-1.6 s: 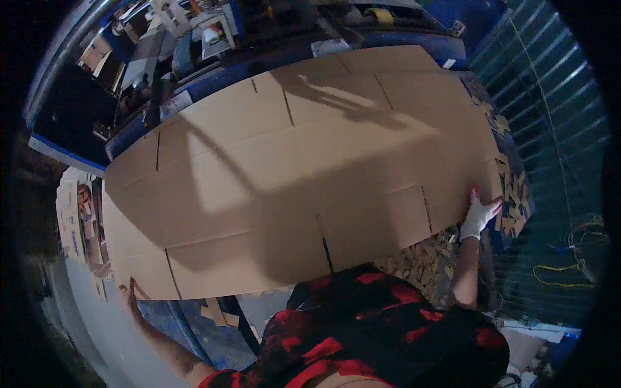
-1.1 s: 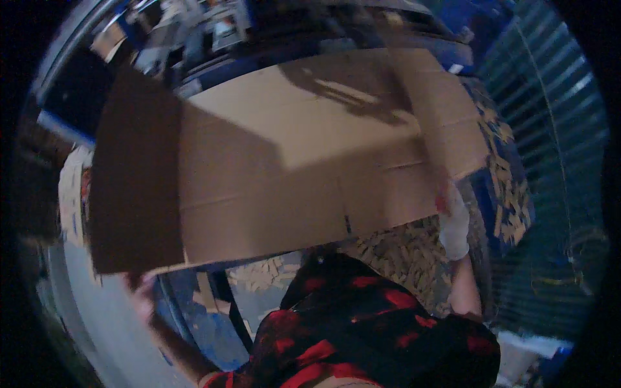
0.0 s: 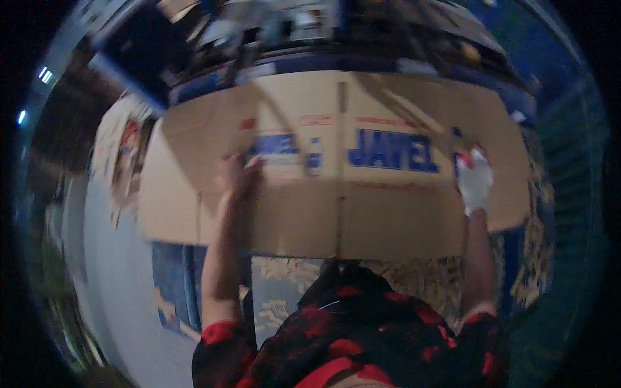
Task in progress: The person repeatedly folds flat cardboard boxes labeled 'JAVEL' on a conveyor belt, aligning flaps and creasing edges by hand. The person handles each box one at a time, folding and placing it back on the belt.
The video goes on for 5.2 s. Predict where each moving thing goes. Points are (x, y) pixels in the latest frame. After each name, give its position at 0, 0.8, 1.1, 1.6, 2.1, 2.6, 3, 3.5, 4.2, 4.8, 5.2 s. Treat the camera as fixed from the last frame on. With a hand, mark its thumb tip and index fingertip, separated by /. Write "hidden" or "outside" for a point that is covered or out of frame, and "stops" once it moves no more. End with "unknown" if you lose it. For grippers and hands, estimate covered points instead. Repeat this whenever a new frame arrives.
JAVEL cardboard box: (342, 163) (332, 163) (337, 164) (344, 136) (328, 58) hidden hidden hidden hidden hidden hidden
JAVEL cardboard box: hidden hidden hidden (341, 235) (341, 235) (289, 167) (307, 174) (364, 171) (333, 168) (335, 166) (341, 120)
left hand: (259, 161)/(245, 161) (250, 157)/(230, 156) (272, 239)/(255, 203) (258, 221)/(245, 188) (273, 118)/(266, 97) (164, 192)/(154, 201) (150, 221)/(141, 225) (123, 213)/(122, 207) (171, 237)/(164, 221) (261, 240)/(274, 221) (243, 186)/(252, 163)
right hand: (462, 157)/(472, 149) (455, 154)/(466, 139) (441, 234)/(450, 202) (422, 217)/(419, 184) (403, 111)/(401, 91) (471, 169)/(479, 147) (495, 214)/(504, 206) (511, 218)/(517, 203) (476, 228)/(479, 216) (445, 220)/(443, 210) (437, 175)/(429, 158)

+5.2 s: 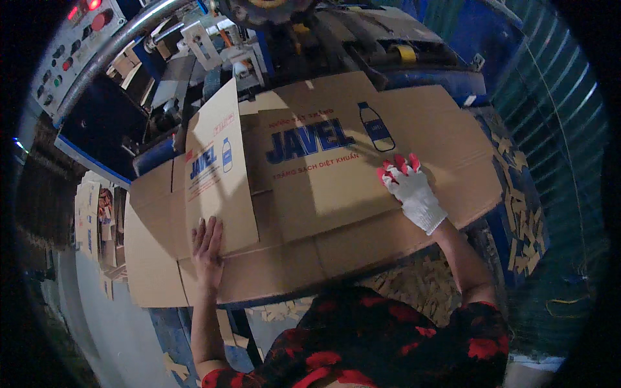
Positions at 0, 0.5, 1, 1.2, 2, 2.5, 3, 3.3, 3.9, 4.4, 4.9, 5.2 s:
JAVEL cardboard box: (291, 163) (256, 94) hidden hidden hidden hidden hidden hidden hidden hidden hidden hidden
JAVEL cardboard box: (306, 262) (306, 262) (258, 230) (269, 224) (321, 209) (278, 218) (280, 211) (275, 215) (297, 203) (285, 208) (283, 211) (293, 200)
left hand: (217, 243)/(219, 221) (224, 143)/(220, 126) (143, 277)/(138, 286) (154, 277)/(143, 285) (119, 296)/(120, 286) (165, 295)/(154, 279) (232, 305)/(236, 280) (216, 253)/(197, 240) (199, 231)/(181, 224) (204, 227)/(183, 220) (253, 312)/(225, 277) (231, 296)/(217, 273)
right hand: (399, 188)/(387, 174) (365, 96)/(351, 82) (446, 189)/(450, 165) (479, 211)/(495, 194) (471, 225)/(474, 212) (402, 249)/(385, 233) (404, 235)/(387, 223) (423, 230)/(401, 206) (389, 156)/(403, 140) (387, 154)/(395, 134) (396, 269)/(390, 229) (394, 261)/(388, 226)

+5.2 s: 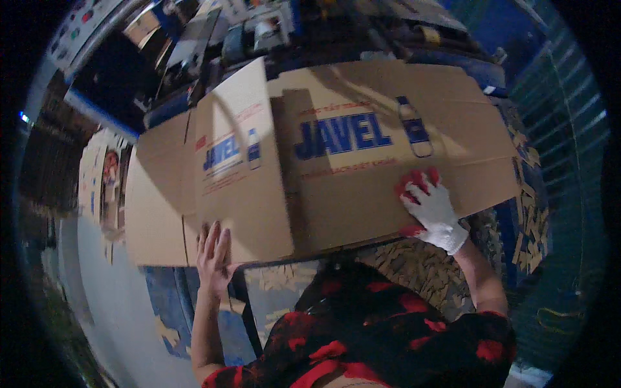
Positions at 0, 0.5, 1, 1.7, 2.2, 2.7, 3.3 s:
JAVEL cardboard box: (310, 160) (306, 125) (297, 76) hidden hidden hidden hidden
JAVEL cardboard box: hidden (312, 231) (312, 231) (290, 192) (354, 186) (319, 169) (308, 137)
left hand: (237, 255)/(225, 230) (206, 205)/(211, 179) (223, 148)/(225, 123) (151, 234)/(141, 240) (139, 243)/(131, 239) (256, 250)/(264, 226) (233, 210)/(240, 188)
right hand: (405, 232)/(402, 196) (388, 201)/(376, 170) (375, 120)/(367, 99) (466, 186)/(473, 164) (504, 227)/(508, 219) (436, 213)/(435, 207) (408, 171)/(405, 163)

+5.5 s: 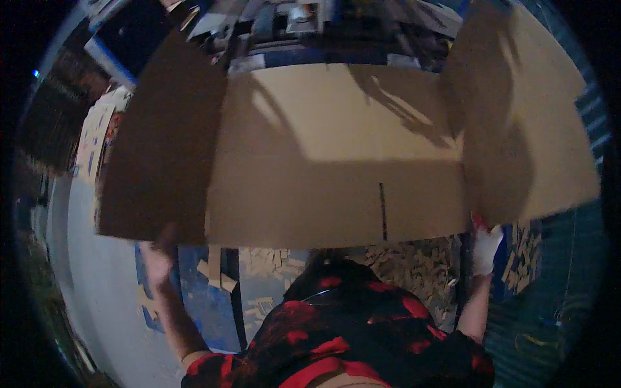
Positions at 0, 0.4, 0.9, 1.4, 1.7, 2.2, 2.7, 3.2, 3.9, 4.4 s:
JAVEL cardboard box: (335, 157) (326, 153) (330, 119) (318, 44) hidden hidden hidden hidden hidden hidden
JAVEL cardboard box: hidden hidden (320, 217) (320, 217) (312, 150) (343, 170) (350, 167) (331, 157) stops
left hand: (166, 230)/(165, 220) (253, 232)/(269, 206) (235, 183)/(241, 161) (243, 83)/(246, 64) (153, 179)/(142, 177) (137, 217)/(124, 215) (145, 228)/(137, 215) (263, 233)/(281, 210) (262, 170)/(231, 147) (256, 166)/(225, 152)
right hand: (478, 219)/(486, 203) (442, 207)/(440, 204) (431, 179)/(424, 169) (413, 77)/(403, 62) (461, 151)/(469, 128) (495, 235)/(502, 236) (462, 230)/(473, 218) (431, 219)/(430, 215) (464, 160)/(473, 146) (445, 149)/(452, 138)

